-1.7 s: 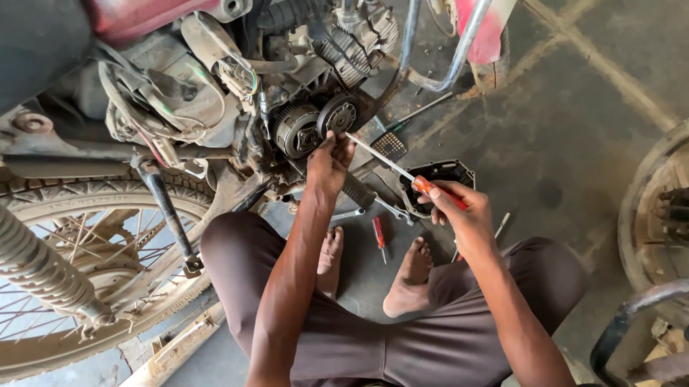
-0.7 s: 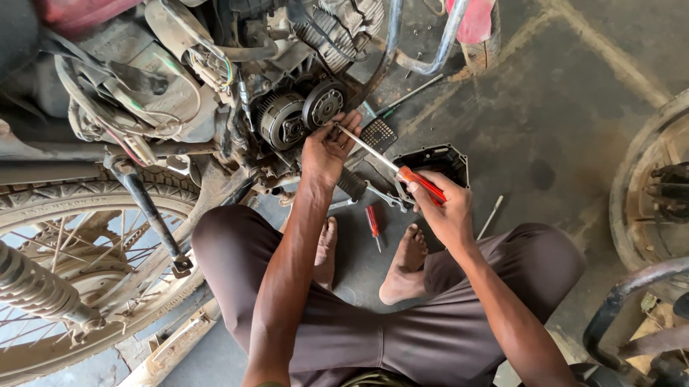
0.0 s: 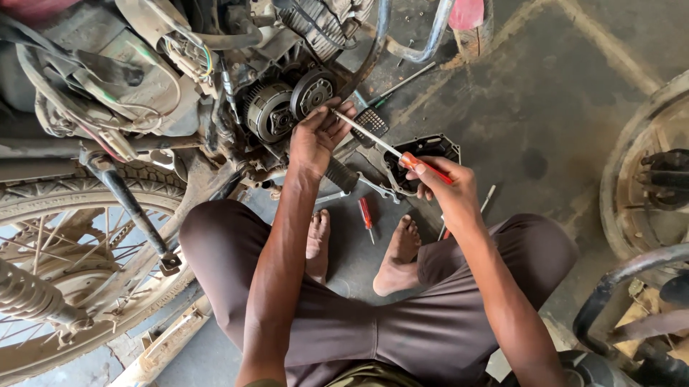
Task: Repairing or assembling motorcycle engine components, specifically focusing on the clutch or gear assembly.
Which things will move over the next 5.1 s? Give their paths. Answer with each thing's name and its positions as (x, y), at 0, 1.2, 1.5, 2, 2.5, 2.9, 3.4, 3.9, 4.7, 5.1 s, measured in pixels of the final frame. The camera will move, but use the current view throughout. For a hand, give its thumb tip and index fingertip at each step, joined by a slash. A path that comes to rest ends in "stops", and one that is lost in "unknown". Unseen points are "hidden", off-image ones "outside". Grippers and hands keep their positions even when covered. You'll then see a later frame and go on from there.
long screwdriver with red-orange handle: (394, 152) (382, 136) (371, 132) (369, 130) (370, 127) (372, 125) (376, 125) (376, 128) (398, 128) (418, 127)
left hand: (321, 107)/(339, 100) (333, 107)/(340, 101) (338, 110)/(338, 101) (338, 109)/(338, 101) (350, 109)/(364, 105) (355, 114)/(361, 109) (357, 110)/(366, 105) (354, 106)/(364, 103) (352, 101)/(363, 101) (344, 114)/(355, 99)
right hand: (419, 167)/(411, 158) (405, 159)/(398, 153) (390, 157)/(388, 147) (387, 156)/(389, 142) (384, 151)/(391, 134) (398, 148)/(394, 142) (423, 143)/(400, 154) (416, 149)/(399, 161) (434, 155)/(428, 154) (473, 146)/(456, 152)

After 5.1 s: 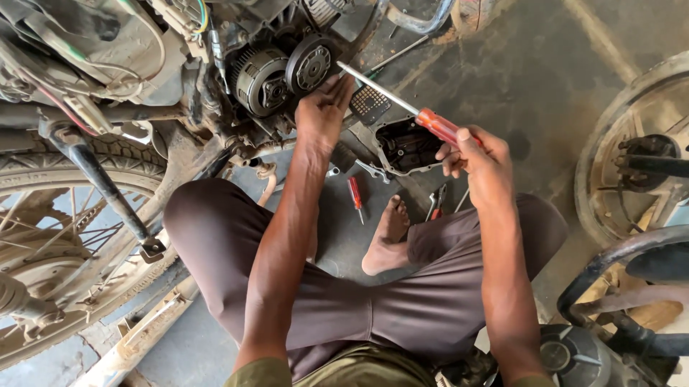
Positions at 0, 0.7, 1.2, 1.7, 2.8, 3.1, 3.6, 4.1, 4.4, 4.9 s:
long screwdriver with red-orange handle: (409, 108) (399, 117) (393, 123) (398, 117) (390, 116) (392, 112) (387, 110) (384, 107) (378, 111) (386, 107)
left hand: (328, 92)/(339, 76) (318, 91)/(328, 81) (320, 88)/(336, 73) (320, 86)/(336, 71) (328, 92)/(336, 66) (330, 92)/(336, 69) (332, 94)/(343, 77) (337, 86)/(348, 81) (348, 80)/(352, 77) (350, 76)/(351, 75)
right hand: (465, 128)/(445, 135) (453, 132)/(434, 137) (441, 138)/(427, 143) (444, 136)/(430, 138) (432, 133)/(416, 140) (429, 134)/(414, 139) (422, 135)/(411, 136) (430, 126)/(411, 132) (408, 141)/(406, 131) (436, 124)/(411, 134)

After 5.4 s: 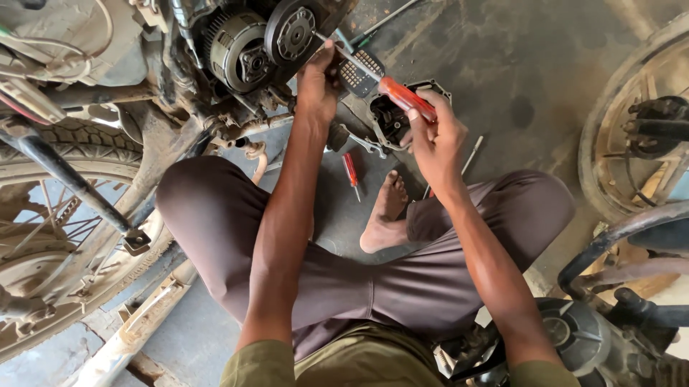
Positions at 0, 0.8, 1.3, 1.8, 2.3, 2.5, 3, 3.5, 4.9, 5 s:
long screwdriver with red-orange handle: (375, 76) (374, 80) (372, 82) (370, 82) (373, 81) (373, 83) (372, 84) (371, 82) (386, 98) (384, 98)
left hand: (332, 43)/(334, 46) (330, 44)/(336, 46) (330, 44)/(330, 48) (326, 43)/(331, 48) (328, 44)/(325, 52) (329, 45)/(330, 54) (330, 43)/(331, 50) (325, 42)/(337, 43) (296, 61)/(305, 50) (298, 62)/(305, 52)
right hand: (412, 110)/(417, 93) (419, 105)/(417, 103) (407, 118)/(415, 98) (425, 100)/(399, 114) (419, 103)/(411, 120) (408, 108)/(414, 107) (402, 117)/(413, 101) (417, 113)/(403, 112) (444, 98)/(422, 113) (441, 98)/(420, 113)

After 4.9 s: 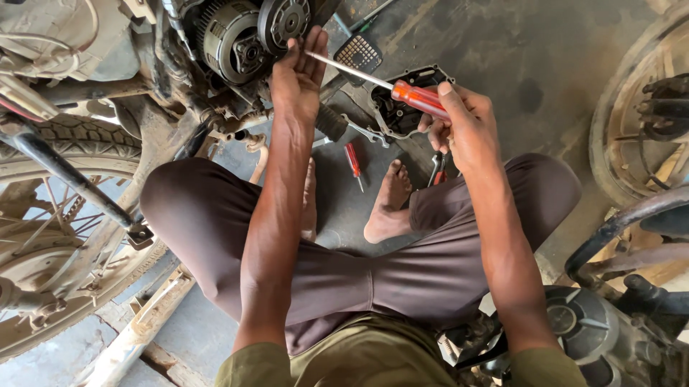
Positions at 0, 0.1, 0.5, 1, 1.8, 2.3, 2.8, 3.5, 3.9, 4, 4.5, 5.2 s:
long screwdriver with red-orange handle: (385, 85) (384, 85) (382, 84) (374, 86) (358, 93) (352, 89) (351, 91) (349, 91) (351, 89) (353, 87) (363, 84) (365, 82)
left hand: (292, 46)/(301, 34) (294, 47)/(301, 37) (297, 44)/(305, 36) (293, 42)/(302, 33) (298, 53)/(303, 40) (308, 59)/(317, 45) (308, 63)/(317, 49) (307, 56)/(316, 48) (310, 51)/(317, 47) stops
right hand: (447, 84)/(423, 100) (444, 84)/(422, 101) (441, 84)/(418, 101) (417, 104)/(408, 93) (393, 118)/(385, 109) (382, 120)/(384, 100) (403, 102)/(378, 113) (386, 115)/(379, 109) (373, 128)/(386, 93) (374, 128)/(387, 95) (383, 122)/(392, 95) (389, 117)/(395, 95)

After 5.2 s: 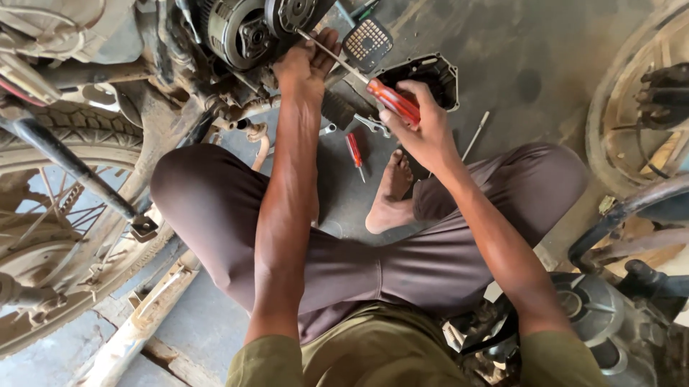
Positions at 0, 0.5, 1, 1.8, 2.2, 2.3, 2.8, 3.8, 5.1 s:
long screwdriver with red-orange handle: (362, 77) (358, 82) (349, 89) (353, 84) (356, 82) (355, 83) (356, 82) (366, 57) (373, 45)
left hand: (308, 48)/(313, 39) (307, 47)/(314, 37) (304, 43)/(303, 39) (300, 45)/(305, 36) (301, 49)/(307, 36) (302, 48)/(306, 35) (303, 43)/(308, 33) (310, 11)/(324, 5) (335, 17)/(337, 15)
right hand: (386, 112)/(392, 90) (408, 95)/(391, 101) (377, 127)/(379, 93) (401, 104)/(378, 113) (382, 119)/(387, 90) (382, 118)/(386, 90) (380, 112)/(384, 88) (398, 102)/(403, 75) (421, 87)/(425, 64)

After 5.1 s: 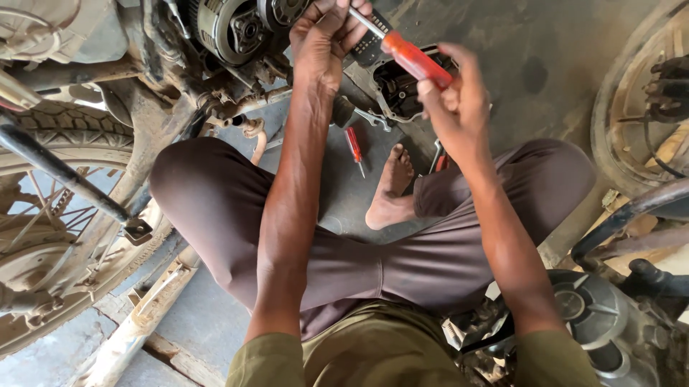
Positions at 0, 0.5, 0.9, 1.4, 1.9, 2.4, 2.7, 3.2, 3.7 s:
left hand: (342, 3)/(344, 2) (350, 17)/outside (348, 1)/outside (358, 1)/(355, 8) (348, 9)/outside (346, 11)/outside (343, 8)/outside (337, 1)/outside (348, 1)/outside
right hand: (430, 79)/(435, 55) (463, 64)/(423, 61) (418, 86)/(435, 62) (416, 90)/(434, 61) (422, 78)/(435, 57) (420, 69)/(430, 49) (419, 61)/(430, 38) (392, 56)/(402, 25) (414, 33)/(407, 26)

